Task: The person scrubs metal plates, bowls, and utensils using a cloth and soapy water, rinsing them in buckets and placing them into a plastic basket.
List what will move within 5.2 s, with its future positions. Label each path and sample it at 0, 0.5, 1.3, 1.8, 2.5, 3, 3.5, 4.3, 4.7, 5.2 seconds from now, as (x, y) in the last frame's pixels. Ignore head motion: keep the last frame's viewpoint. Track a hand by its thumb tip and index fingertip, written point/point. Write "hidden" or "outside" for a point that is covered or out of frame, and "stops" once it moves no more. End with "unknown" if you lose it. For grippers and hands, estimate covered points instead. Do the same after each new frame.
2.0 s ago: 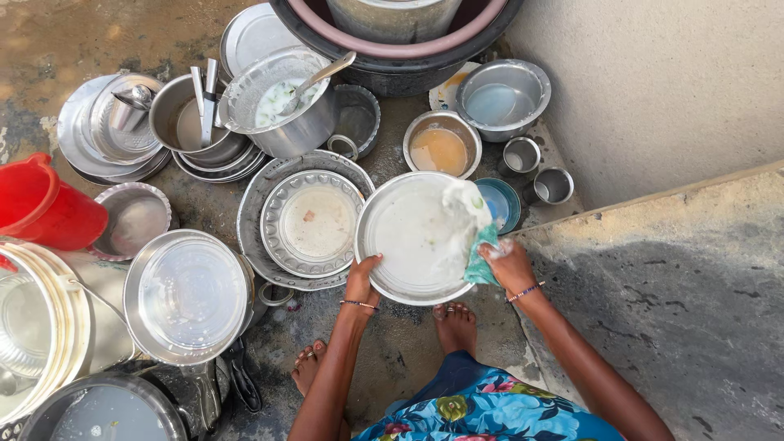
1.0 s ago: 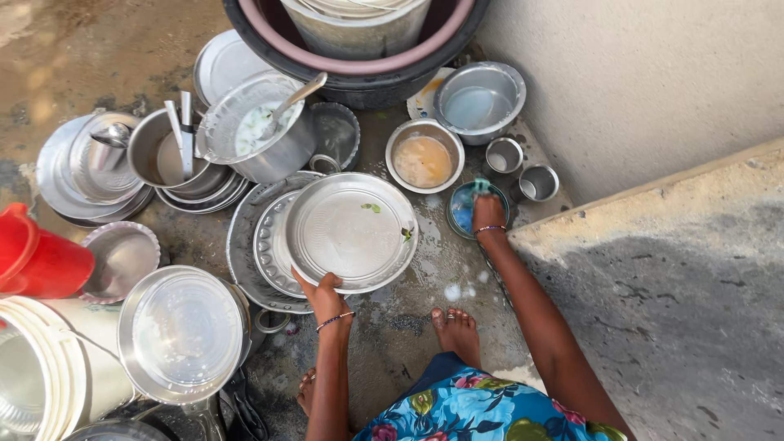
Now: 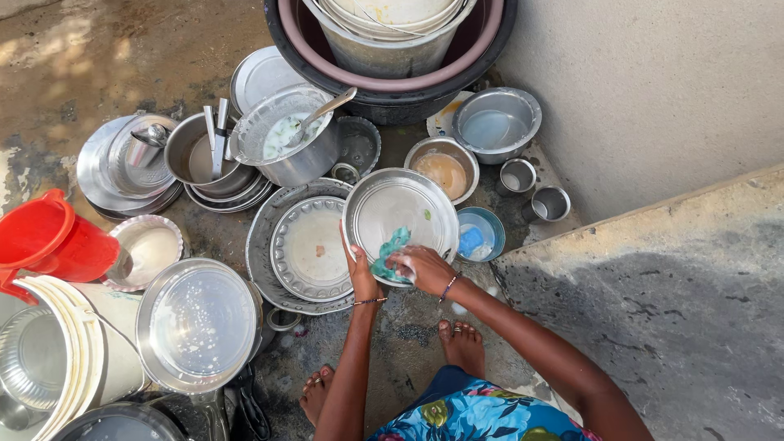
round steel plate: (401, 225) (408, 236) (402, 227) (431, 237) (437, 261) (430, 262) (415, 251) (421, 239) (425, 243) (453, 267)
green scrubbing cloth: (392, 255) (402, 265) (436, 235) (466, 218) (466, 223) (429, 235) (447, 204) (475, 203) (452, 250) (421, 227)
left hand: (354, 245)/(346, 224) (362, 250)/(354, 231) (360, 237)/(353, 220) (374, 216)/(386, 208) (394, 251)/(403, 252) (415, 265)/(409, 268) (386, 255)/(385, 266) (358, 250)/(373, 242) (374, 246)/(379, 232) (400, 272)/(398, 255)
right hand: (401, 263)/(393, 255) (401, 259)/(404, 236) (436, 241)/(439, 234) (465, 227)/(470, 216) (463, 217)/(467, 214) (429, 221)/(431, 223) (440, 188)/(439, 200) (482, 189)/(470, 193) (451, 247)/(445, 233) (408, 241)/(413, 223)

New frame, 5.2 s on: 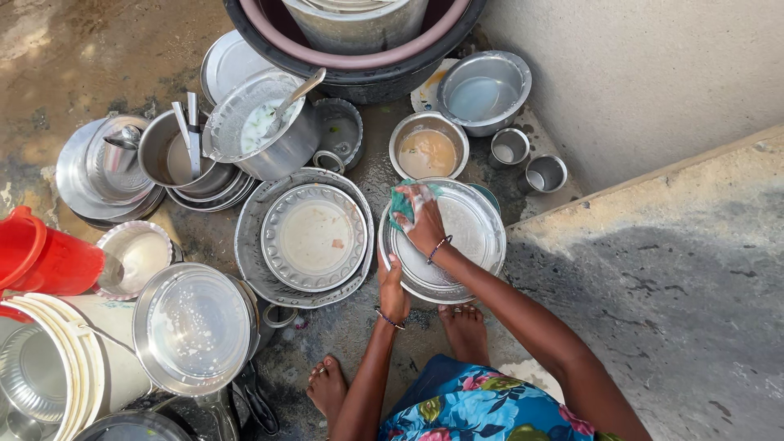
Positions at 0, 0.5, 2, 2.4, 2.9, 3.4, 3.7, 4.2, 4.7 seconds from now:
round steel plate: (442, 241) (389, 232) (404, 229) (386, 221) (383, 234) (383, 238) (392, 230) (360, 240) (162, 372)
green scrubbing cloth: (405, 203) (427, 251) (385, 262) (381, 268) (393, 278) (418, 272) (413, 270) (416, 244) (414, 230)
left hand: (388, 251)/(385, 234) (337, 251)/(337, 237) (357, 247)/(346, 231) (344, 241)/(332, 227) (337, 255)/(325, 247) (342, 247)/(333, 232) (350, 250)/(330, 237) (314, 249)/(298, 227) (102, 368)/(86, 318)
right hand: (393, 219)/(397, 200) (432, 271)/(420, 262) (399, 267)/(392, 248) (400, 283)/(394, 272) (406, 295)/(394, 284) (428, 289)/(417, 280) (419, 287)/(410, 276) (428, 260)/(414, 255) (439, 223)/(418, 216)

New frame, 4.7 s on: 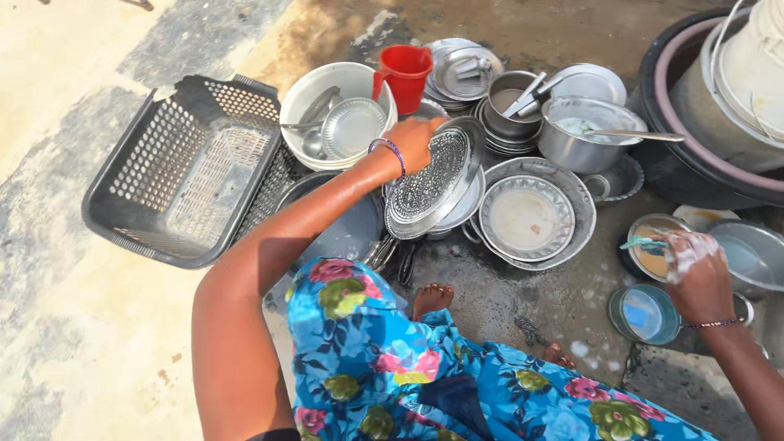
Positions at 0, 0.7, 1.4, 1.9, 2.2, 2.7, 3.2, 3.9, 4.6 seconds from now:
round steel plate: (435, 178) (322, 236) (323, 234) (321, 236) (321, 233) (327, 237) (314, 227) (318, 237) (317, 237)
green scrubbing cloth: (644, 244) (546, 222) (539, 233) (559, 247) (550, 240) (517, 244) (521, 244) (526, 257) (522, 260)
left hand: (421, 148)/(447, 118) (291, 224)/(287, 205) (290, 231)/(287, 209) (330, 227)/(325, 204) (290, 227)/(282, 204) (291, 217)/(298, 221) (328, 250)/(331, 228) (377, 236)/(373, 211) (303, 214)/(309, 205)
right hand: (670, 253)/(659, 237) (565, 224)/(551, 214) (558, 236)/(544, 225) (579, 249)/(565, 238) (563, 241)/(557, 232) (524, 244)/(521, 235) (528, 247)/(525, 238) (536, 258)/(532, 249) (532, 263)/(530, 253)

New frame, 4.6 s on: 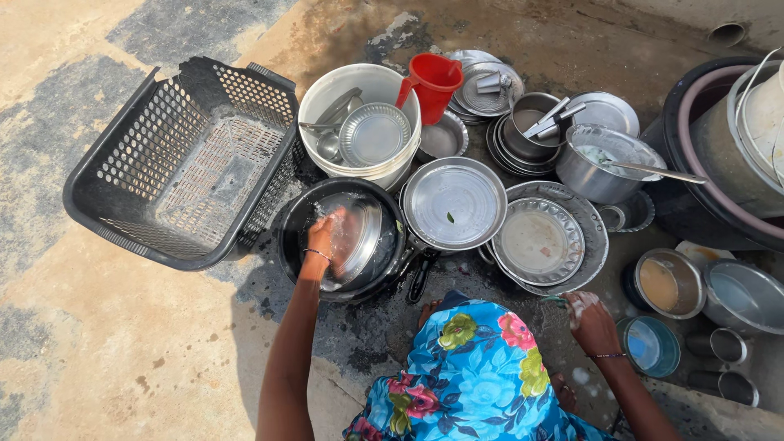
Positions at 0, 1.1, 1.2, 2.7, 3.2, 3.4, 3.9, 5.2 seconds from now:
round steel plate: (347, 243) (322, 227) (297, 220) (328, 192) (314, 128) (345, 132) (350, 125) (331, 113)
green scrubbing cloth: (557, 300) (539, 301) (540, 304) (529, 304) (527, 309) (526, 306) (523, 297) (521, 290)
left hand: (337, 216)/(342, 208) (290, 227)/(290, 200) (267, 220)/(264, 196) (292, 197)/(293, 172) (278, 142)/(254, 113) (323, 136)/(293, 116) (386, 151)/(363, 116) (294, 107)/(285, 102)
right hand: (568, 305)/(566, 294) (553, 307)/(548, 295) (551, 308)/(546, 296) (538, 310)/(535, 301) (537, 314)/(534, 306) (539, 312)/(534, 303) (535, 303)/(533, 293) (528, 293)/(525, 284)

